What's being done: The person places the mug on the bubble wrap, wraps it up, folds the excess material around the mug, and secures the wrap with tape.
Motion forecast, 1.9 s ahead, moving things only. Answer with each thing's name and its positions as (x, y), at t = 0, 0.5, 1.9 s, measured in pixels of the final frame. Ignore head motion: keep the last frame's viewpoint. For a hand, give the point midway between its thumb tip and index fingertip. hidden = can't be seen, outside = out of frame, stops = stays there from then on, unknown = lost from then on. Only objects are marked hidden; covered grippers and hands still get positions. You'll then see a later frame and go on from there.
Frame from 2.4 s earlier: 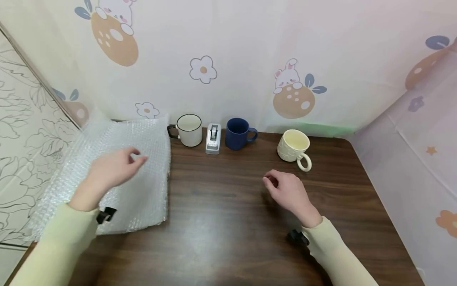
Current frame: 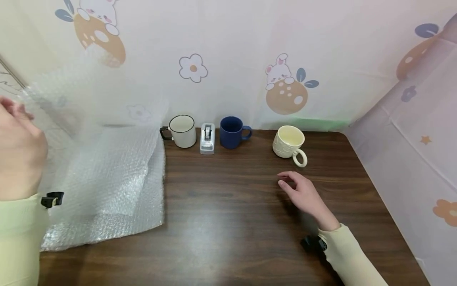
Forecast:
bubble wrap sheet: (84, 139) (123, 106) (239, 214)
left hand: (25, 104) (33, 69) (233, 154)
right hand: (287, 178) (292, 175) (305, 188)

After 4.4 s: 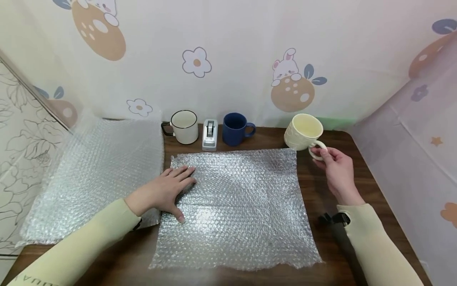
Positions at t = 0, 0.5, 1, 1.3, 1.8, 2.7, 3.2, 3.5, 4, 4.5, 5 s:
bubble wrap sheet: (236, 207) (236, 207) (236, 207) (236, 207) (236, 207) (236, 207) (234, 218) stops
cream textured mug: (303, 132) (266, 148) (241, 170) (229, 190) (235, 187) stops
right hand: (325, 149) (298, 162) (280, 179) (269, 193) (269, 191) (271, 196) (270, 203) (269, 202) (266, 200) stops

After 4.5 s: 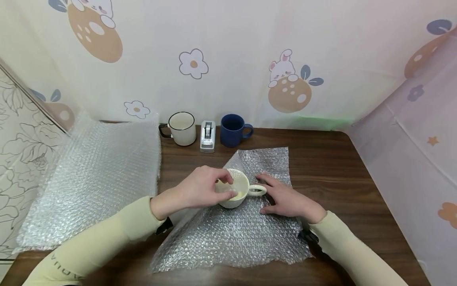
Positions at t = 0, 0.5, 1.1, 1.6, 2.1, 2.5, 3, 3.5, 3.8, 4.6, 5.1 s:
bubble wrap sheet: (234, 216) (234, 217) (235, 216) (235, 216) (237, 215) (237, 214) (243, 215) (255, 208) stops
left hand: (240, 191) (231, 198) (232, 199) (233, 201) (220, 197) (209, 211) (211, 213) (224, 184) (229, 184) (234, 197) (234, 200)
right hand: (264, 200) (265, 200) (263, 186) (249, 189) (247, 193) (246, 190) (246, 190) (246, 186) (251, 177) (253, 186) (249, 194)

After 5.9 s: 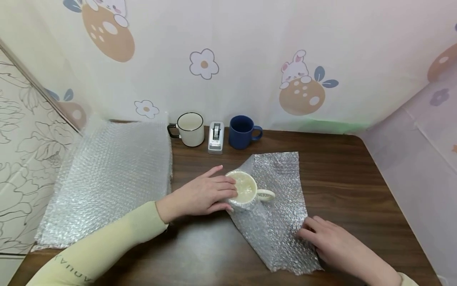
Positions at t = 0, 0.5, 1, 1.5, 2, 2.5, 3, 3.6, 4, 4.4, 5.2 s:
bubble wrap sheet: (264, 212) (265, 210) (260, 188) (254, 189) (254, 183) (255, 182) (254, 182) (258, 185) (259, 184) (258, 183) (248, 194)
right hand: (310, 242) (305, 246) (285, 209) (262, 194) (256, 198) (253, 203) (253, 203) (307, 174) (289, 175) (284, 171) (265, 186)

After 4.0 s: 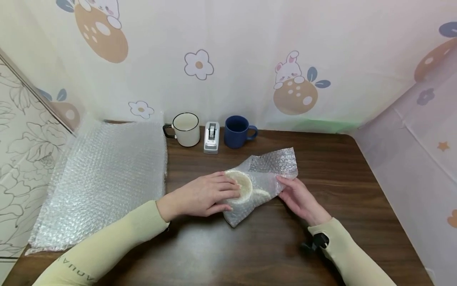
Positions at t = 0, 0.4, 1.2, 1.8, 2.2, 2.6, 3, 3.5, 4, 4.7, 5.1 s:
bubble wrap sheet: (254, 183) (254, 182) (244, 193) (238, 191) (240, 192) (238, 192) (236, 191) (233, 191) stops
left hand: (243, 203) (242, 203) (244, 204) (236, 193) (241, 202) (240, 200) (237, 198) (222, 147) (218, 144) stops
right hand: (284, 173) (279, 169) (261, 184) (251, 194) (253, 191) (255, 197) (251, 200) stops

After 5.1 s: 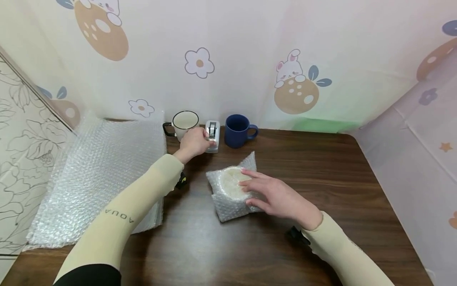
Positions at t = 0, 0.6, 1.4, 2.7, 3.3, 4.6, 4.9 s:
bubble wrap sheet: (233, 188) (235, 188) (235, 189) (234, 188) (235, 189) (240, 192) (242, 192)
piece of clear tape: hidden (213, 143) (211, 149) (214, 146) (232, 176) (243, 171) (245, 169)
left hand: (218, 142) (218, 142) (216, 152) (222, 154) (238, 181) (243, 192) (245, 194)
right hand: (250, 197) (250, 197) (250, 198) (250, 198) (252, 197) (251, 171) (255, 164)

